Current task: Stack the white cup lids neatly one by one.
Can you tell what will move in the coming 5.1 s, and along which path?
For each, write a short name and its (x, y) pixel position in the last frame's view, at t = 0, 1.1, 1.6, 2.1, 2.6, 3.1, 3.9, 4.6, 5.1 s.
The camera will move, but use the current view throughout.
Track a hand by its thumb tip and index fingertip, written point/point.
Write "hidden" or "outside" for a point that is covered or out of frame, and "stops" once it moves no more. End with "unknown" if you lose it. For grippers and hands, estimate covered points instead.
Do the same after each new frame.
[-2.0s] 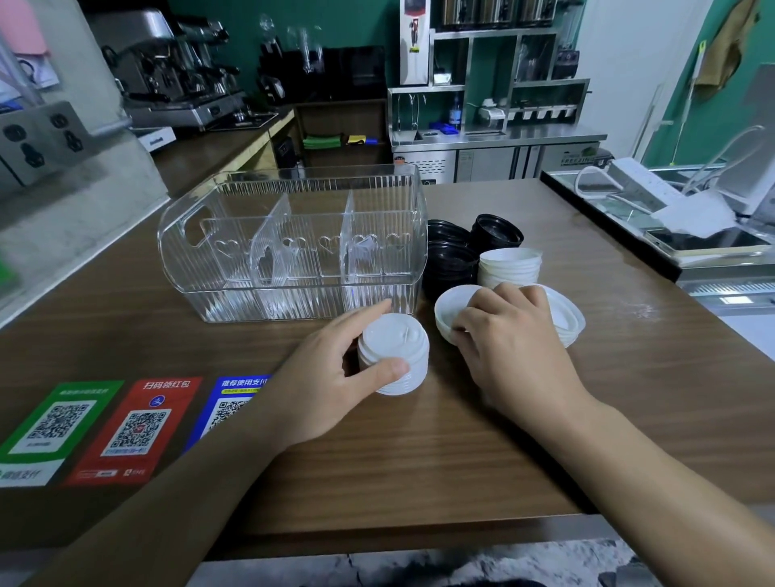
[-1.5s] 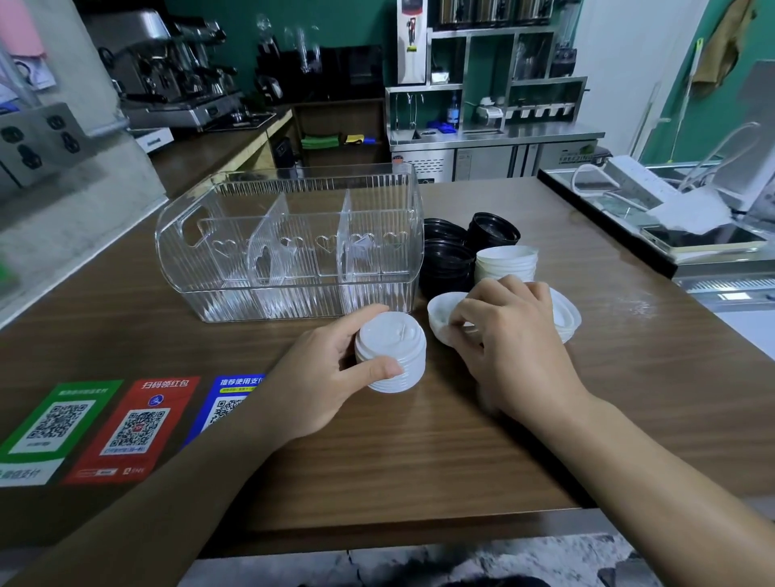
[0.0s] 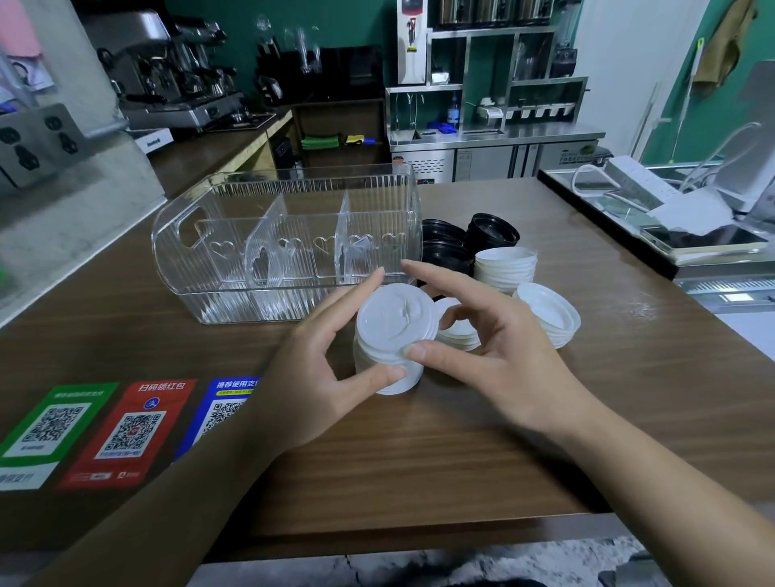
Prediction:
white cup lid: (397, 318) (396, 337) (394, 339) (390, 331) (390, 330) (389, 330) hidden hidden hidden
white cup lid: (459, 320) (459, 320) (459, 320) (455, 318) (453, 317) (451, 312) (399, 307) (409, 315) (400, 334)
left hand: (399, 368)/(376, 276) (413, 398)/(383, 286) (409, 401)/(383, 292) (404, 382)/(390, 298) (403, 378)/(387, 294) (404, 378)/(387, 293) (399, 365)/(372, 275) (401, 370)/(372, 282) (411, 396)/(384, 284)
right hand: (414, 349)/(417, 270) (401, 363)/(403, 312) (399, 359)/(405, 316) (442, 329)/(446, 316) (447, 340)/(460, 343) (446, 321)/(456, 331) (417, 346)/(430, 287) (419, 339)/(428, 296) (406, 352)/(415, 316)

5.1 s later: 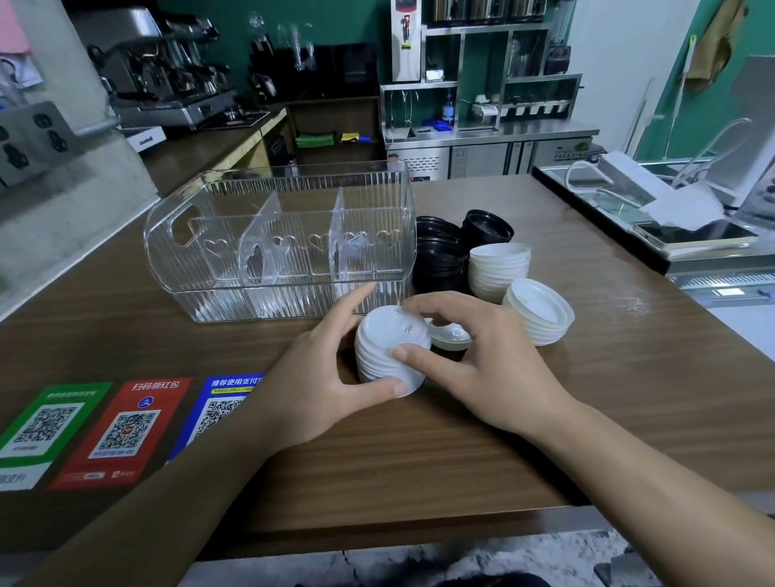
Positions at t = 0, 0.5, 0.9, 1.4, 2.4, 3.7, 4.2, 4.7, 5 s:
stack of white cup lids: (390, 356) (391, 362) (392, 360) (383, 347) (383, 348) (375, 360) (382, 355) (390, 364) (392, 364)
white cup lid: (449, 328) (449, 328) (449, 328) (446, 320) (443, 302) (397, 326) (406, 317) (393, 335) (394, 336)
left hand: (407, 392)/(379, 281) (403, 400)/(378, 284) (405, 396)/(390, 302) (396, 380)/(381, 308) (397, 380)/(384, 308) (396, 372)/(377, 287) (405, 383)/(371, 273) (398, 393)/(380, 278) (401, 395)/(385, 285)
right hand: (401, 348)/(409, 312) (400, 359)/(399, 313) (403, 356)/(405, 308) (437, 337)/(443, 339) (440, 310)/(457, 323) (404, 365)/(410, 283) (411, 342)/(418, 294) (407, 351)/(400, 312) (405, 357)/(402, 315)

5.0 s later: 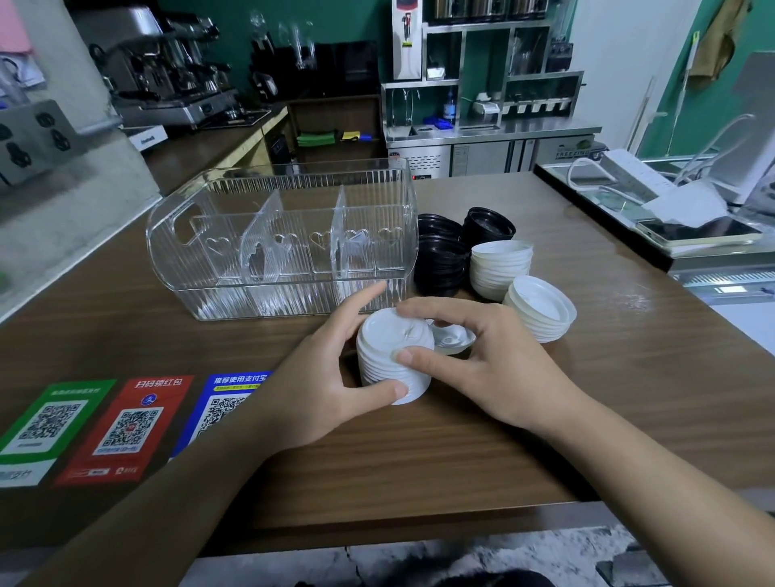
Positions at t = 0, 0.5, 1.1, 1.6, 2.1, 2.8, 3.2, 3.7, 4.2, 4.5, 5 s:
stack of white cup lids: (394, 361) (380, 343) (372, 337) (390, 350) (393, 363) (393, 363) (392, 354) (394, 357) (402, 354) (432, 341) (467, 325)
white cup lid: (396, 333) (379, 316) (371, 311) (390, 323) hidden hidden hidden hidden hidden hidden hidden
white cup lid: (451, 335) (446, 329) (439, 326) (435, 277) (397, 299) (394, 315) (403, 318) (397, 327) (404, 325) (437, 313) (477, 298)
left hand: (403, 391)/(386, 283) (392, 369)/(377, 294) (389, 361)/(368, 292) (402, 382)/(387, 305) (397, 364)/(363, 263) (382, 348)/(372, 276) (411, 389)/(379, 275) (408, 391)/(383, 278) (415, 386)/(401, 297) (445, 367)/(432, 291) (491, 344)/(466, 255)
right hand: (407, 354)/(404, 312) (425, 328)/(425, 320) (431, 342)/(443, 349) (457, 289)/(459, 303) (442, 292)/(432, 318) (415, 348)/(410, 280) (412, 341)/(417, 297) (408, 348)/(407, 306) (426, 341)/(427, 296) (488, 317)/(491, 288) (527, 311)/(533, 307)

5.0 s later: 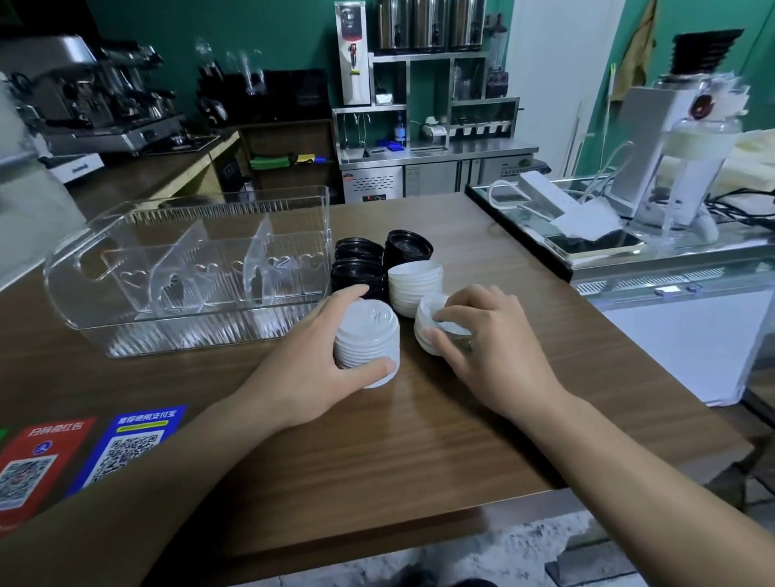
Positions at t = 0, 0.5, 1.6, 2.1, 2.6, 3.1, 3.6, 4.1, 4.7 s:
white cup lid: (443, 315) (442, 309) (386, 279) (363, 287) (371, 305) (368, 314) stops
left hand: (393, 362)/(369, 279) (409, 357)/(388, 290) (395, 341)/(365, 260) (385, 327)/(353, 248) (376, 351)/(331, 239) (391, 371)/(351, 261) (391, 371)/(354, 265) (388, 367)/(371, 276) (389, 361)/(380, 287)
right hand: (431, 328)/(438, 323) (439, 329)/(444, 332) (417, 300)/(416, 311) (384, 327)/(397, 262) (383, 334)/(396, 272) (380, 332)/(394, 303) (375, 335)/(382, 298) (384, 335)/(392, 289) (419, 324)/(424, 334)

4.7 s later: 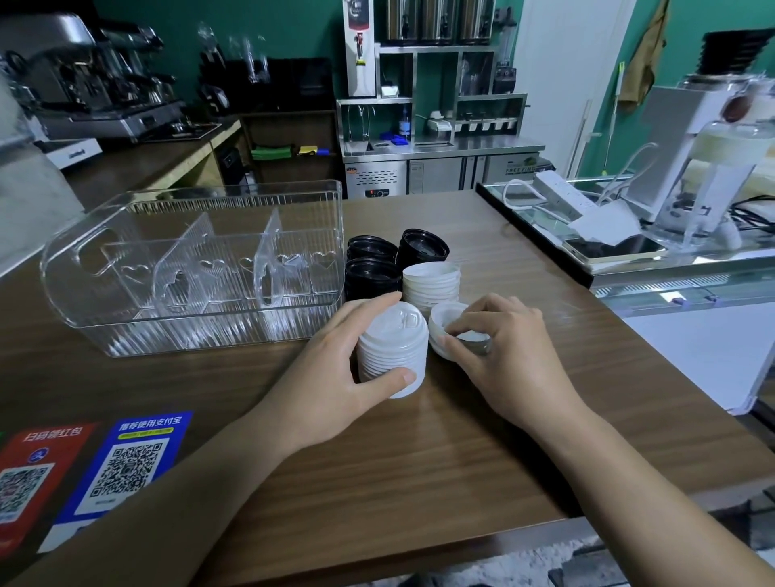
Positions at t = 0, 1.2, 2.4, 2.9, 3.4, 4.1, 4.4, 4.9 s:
stack of white cup lids: (392, 352) (390, 353) (383, 367) (383, 367) (386, 357) (397, 363) stops
white cup lid: (457, 324) (438, 291) (397, 309) (408, 325) (415, 321) (399, 329) (400, 332) (396, 327)
left hand: (408, 370)/(400, 291) (408, 354)/(395, 286) (402, 346)/(373, 261) (425, 361)/(385, 264) (423, 375)/(373, 264) (426, 383)/(385, 276) (428, 385)/(385, 278) (414, 377)/(400, 308)
right hand: (440, 332)/(444, 342) (453, 311)/(459, 325) (416, 353)/(433, 268) (409, 355)/(430, 288) (425, 323)/(428, 296) (414, 337)/(403, 309) (407, 348)/(402, 310) (421, 338)/(420, 297)

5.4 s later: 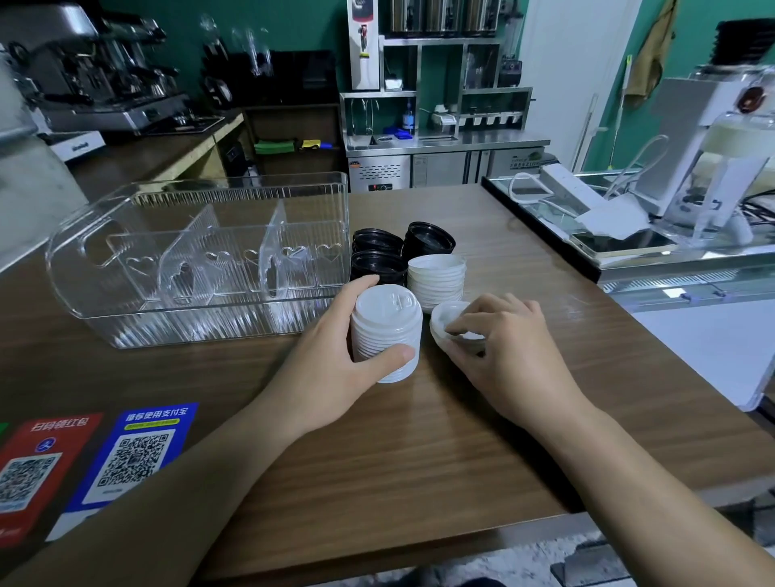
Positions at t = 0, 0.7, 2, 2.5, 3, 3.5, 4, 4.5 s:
white cup lid: (458, 323) (453, 324) (407, 297) (392, 298) (389, 290) (397, 297) (393, 306) (396, 304)
left hand: (409, 351)/(379, 276) (411, 351)/(398, 279) (418, 347)/(380, 254) (404, 334)/(372, 262) (401, 332)/(371, 264) (421, 358)/(386, 278) (415, 354)/(391, 294) (423, 361)/(384, 268)
right hand: (444, 338)/(449, 343) (442, 348)/(462, 349) (437, 328)/(437, 334) (411, 338)/(418, 246) (399, 319)/(397, 249) (400, 320)/(404, 278) (401, 324)/(397, 288) (396, 337)/(397, 283)

